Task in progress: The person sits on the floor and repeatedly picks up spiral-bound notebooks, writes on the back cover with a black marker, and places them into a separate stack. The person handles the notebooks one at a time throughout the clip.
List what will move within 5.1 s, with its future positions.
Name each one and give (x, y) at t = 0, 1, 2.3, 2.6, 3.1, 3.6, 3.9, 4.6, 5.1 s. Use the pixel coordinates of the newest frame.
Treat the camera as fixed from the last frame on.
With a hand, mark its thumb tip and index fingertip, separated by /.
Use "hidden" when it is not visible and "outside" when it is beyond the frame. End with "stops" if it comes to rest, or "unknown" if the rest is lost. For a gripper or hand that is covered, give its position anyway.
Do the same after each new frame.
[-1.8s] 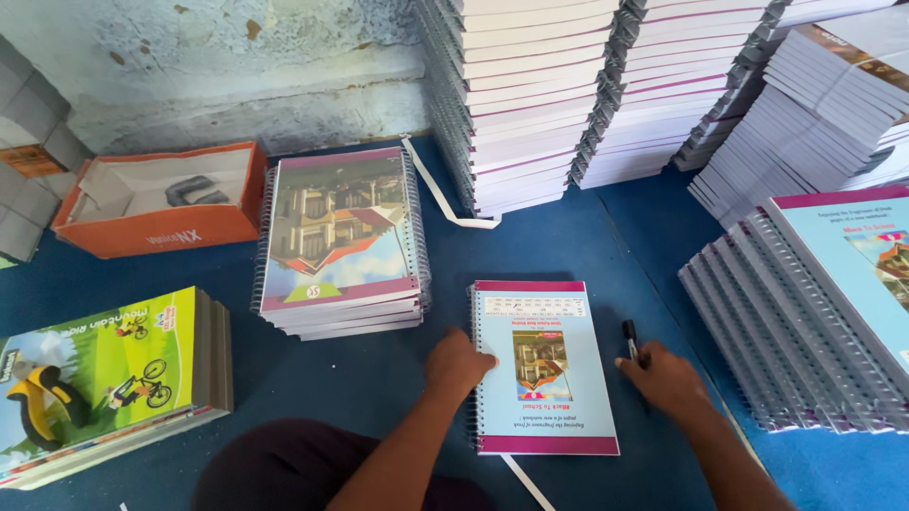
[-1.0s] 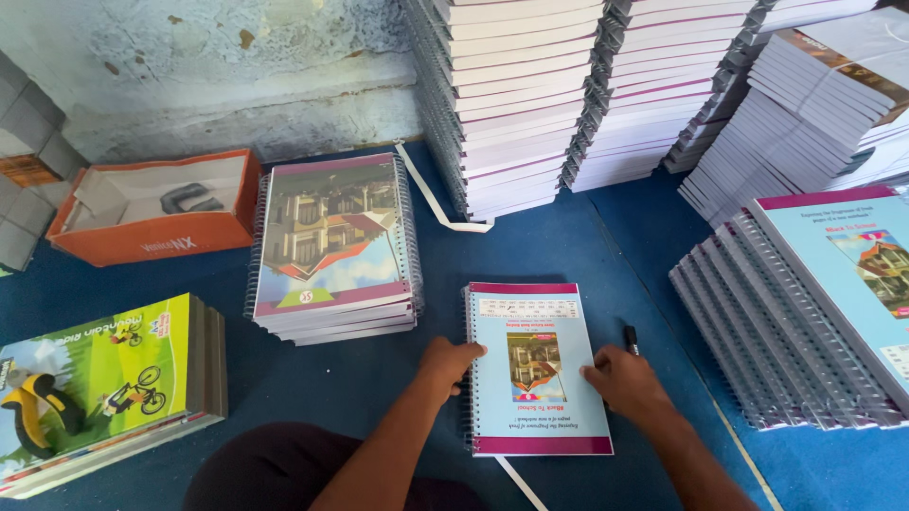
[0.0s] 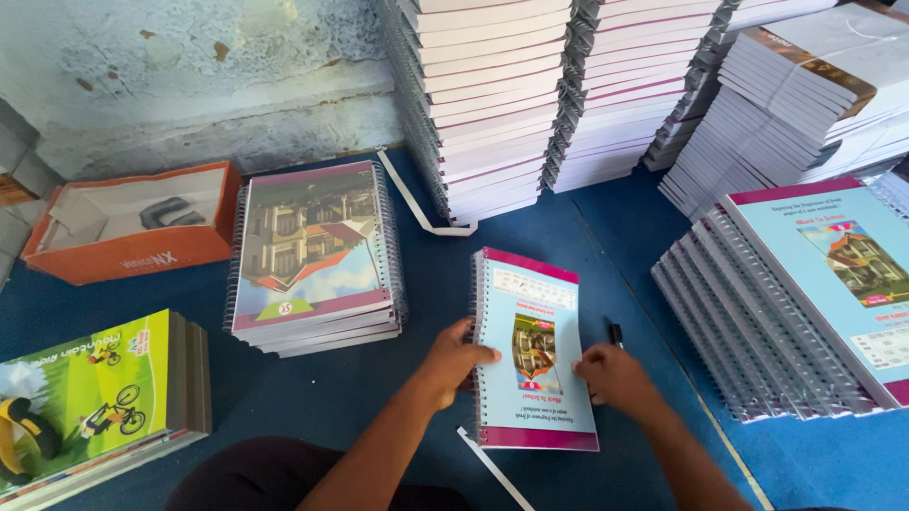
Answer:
spiral notebook with house cover: (534, 351) (572, 300) (873, 258) (860, 267) (851, 273) (843, 275) (845, 275) (858, 265) (858, 265)
left hand: (497, 355)/(493, 327) (543, 319)/(528, 289) (852, 278)/(837, 270) (847, 286)/(828, 278) (843, 291)/(824, 281) (844, 295)/(813, 279) (839, 294)/(808, 278) (648, 285)/(641, 293) (478, 329)/(466, 335)
right hand: (573, 366)/(580, 369) (674, 305)/(663, 292) outside outside outside outside outside (839, 248)/(853, 218) (588, 358)/(587, 339)

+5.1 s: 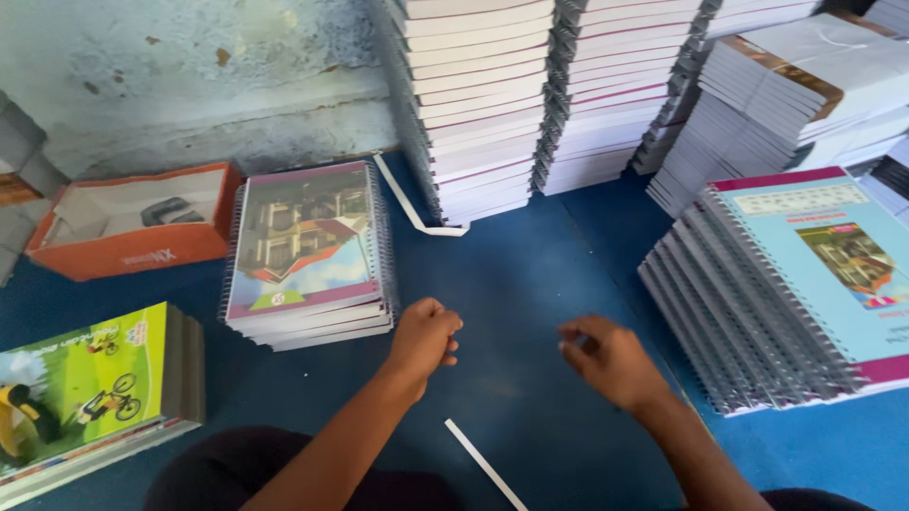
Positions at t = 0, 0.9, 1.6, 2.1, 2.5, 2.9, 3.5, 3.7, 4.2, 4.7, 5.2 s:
spiral notebook with house cover: (305, 237) (305, 237) (305, 237) (290, 236) (293, 240) (312, 249) (320, 257) (325, 256) (360, 266) (485, 280) (545, 328)
left hand: (458, 320)/(446, 326) (487, 359)/(471, 357) (484, 378)/(465, 365) (480, 377)/(468, 363) (484, 375)/(477, 355) (484, 379)/(470, 368) (491, 377)/(484, 364) (492, 384)/(480, 368) (495, 386)/(481, 363) (450, 311)/(435, 277) (494, 341)/(488, 285)
right hand: (562, 348)/(563, 331) (546, 368)/(550, 349) (418, 258)/(423, 261) (358, 254)/(370, 262) (360, 263)/(370, 266) (375, 256)/(376, 270) (373, 262)/(372, 272) (376, 260)/(376, 267) (410, 268)/(410, 254) (540, 286)/(531, 269) (607, 332)/(588, 317)

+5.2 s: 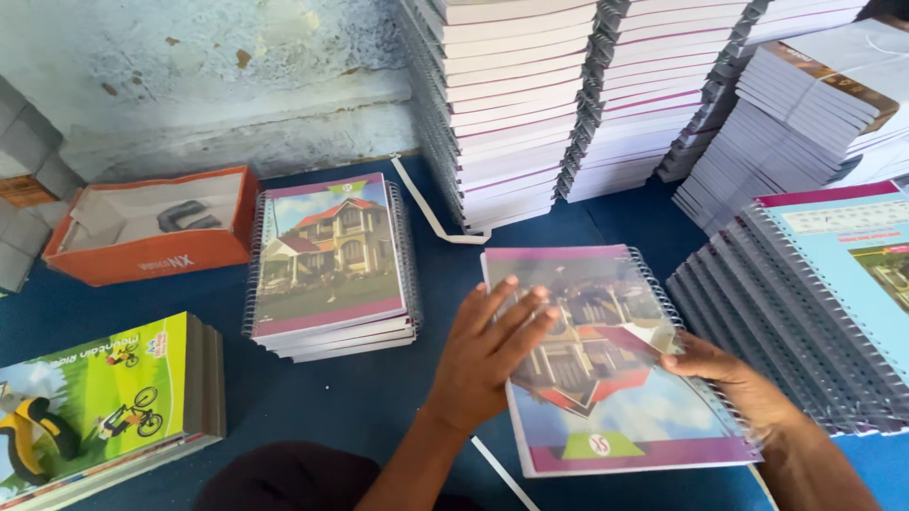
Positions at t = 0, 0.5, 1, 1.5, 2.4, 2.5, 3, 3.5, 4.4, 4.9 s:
spiral notebook with house cover: (604, 355) (605, 393) (608, 325) (537, 330) (539, 359) stops
black marker: (620, 355) (620, 355) (620, 355) (620, 355) (620, 355) (620, 355) (641, 379) (639, 382) (626, 405) (605, 411)
left hand: (552, 369)/(549, 311) (557, 391)/(553, 367) (547, 354)/(531, 336) (507, 315)/(498, 296) (510, 339)/(493, 335) (511, 350)/(496, 336) (507, 360)/(492, 336) (511, 366)/(486, 333) (523, 375)/(500, 335) (523, 381)/(496, 345)
right hand: (667, 359)/(637, 338) (659, 360)/(633, 368) (638, 356)/(614, 349) (594, 377)/(598, 345) (596, 390)/(616, 369) (595, 390)/(616, 367) (627, 386)/(641, 379) (631, 400)/(654, 410) (606, 396)/(599, 400) (574, 409)/(572, 407)

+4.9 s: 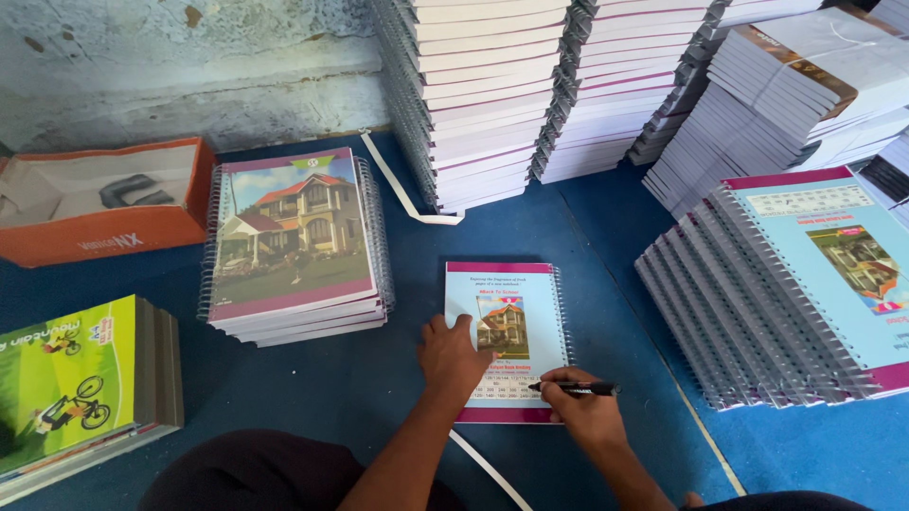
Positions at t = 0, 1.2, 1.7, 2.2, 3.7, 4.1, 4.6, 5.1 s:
spiral notebook with house cover: (506, 339) (506, 339) (506, 339) (506, 339) (511, 349) (518, 347) (554, 327) (618, 298)
black marker: (574, 387) (573, 389) (616, 355) (613, 368) hidden hidden hidden hidden
left hand: (494, 359)/(467, 325) (493, 361)/(467, 326) (492, 360)/(468, 326) (494, 360)/(468, 322) (466, 348)/(450, 334) (473, 343)/(463, 340) (503, 331)/(510, 340) (532, 297)/(531, 291)
right hand: (544, 386)/(542, 384) (544, 387)/(542, 385) (596, 347)/(605, 379) (598, 372)/(619, 396) (549, 351)/(559, 346) (557, 355)/(576, 326) (592, 337)/(598, 300) (678, 291)/(690, 249)

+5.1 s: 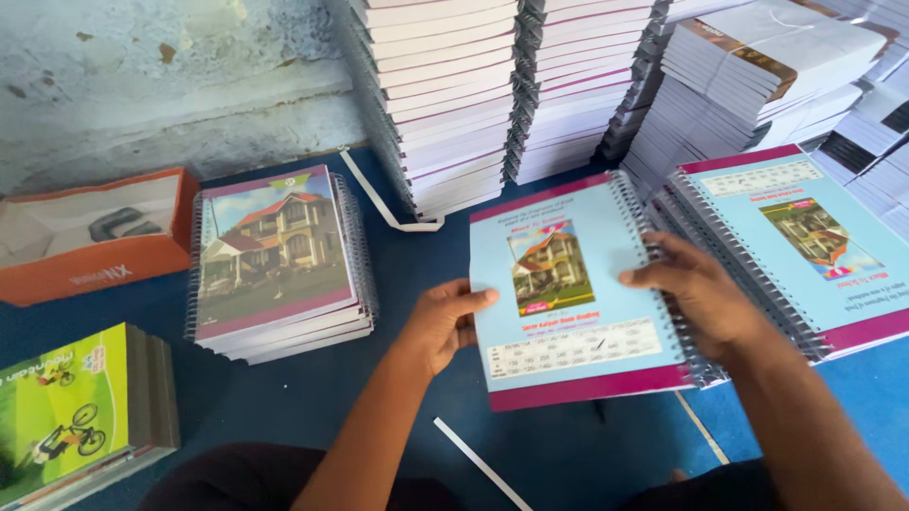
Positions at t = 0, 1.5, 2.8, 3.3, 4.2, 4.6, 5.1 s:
spiral notebook with house cover: (571, 288) (844, 246) (838, 234) (796, 229) stops
left hand: (494, 294)/(497, 289) (803, 245)/(793, 254) (762, 243)/(701, 244) (589, 291)/(576, 292) (461, 337)/(450, 341) (466, 354)/(456, 345) (405, 274)/(396, 267)
right hand: (626, 277)/(641, 238) outside (888, 209)/outside (754, 201)/(765, 175) (548, 356)/(547, 341) (538, 363)/(535, 348) (533, 366)/(531, 350)

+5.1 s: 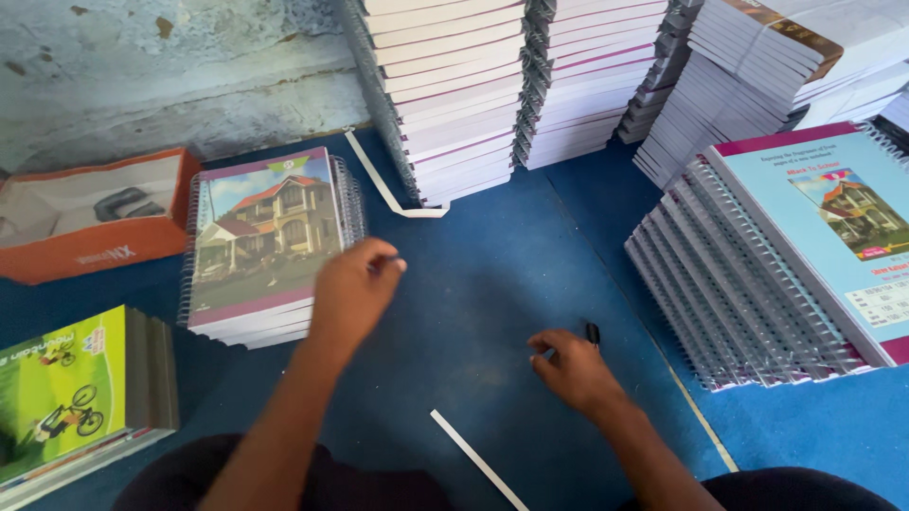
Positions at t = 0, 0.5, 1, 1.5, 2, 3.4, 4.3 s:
spiral notebook with house cover: (264, 234) (264, 234) (266, 232) (272, 240) (279, 236) (456, 324) (497, 338)
left hand: (401, 265)/(392, 257) (223, 258)/(188, 248) (220, 262)/(210, 273) (231, 260)/(239, 263) (248, 256)/(255, 251) (436, 324)/(427, 297) (522, 354)/(483, 318)
right hand: (535, 361)/(534, 344) (534, 364)/(535, 347) (530, 366)/(531, 350) (527, 367)/(528, 352) (527, 370)/(528, 354) (480, 287)/(487, 294) (487, 286)/(515, 287)

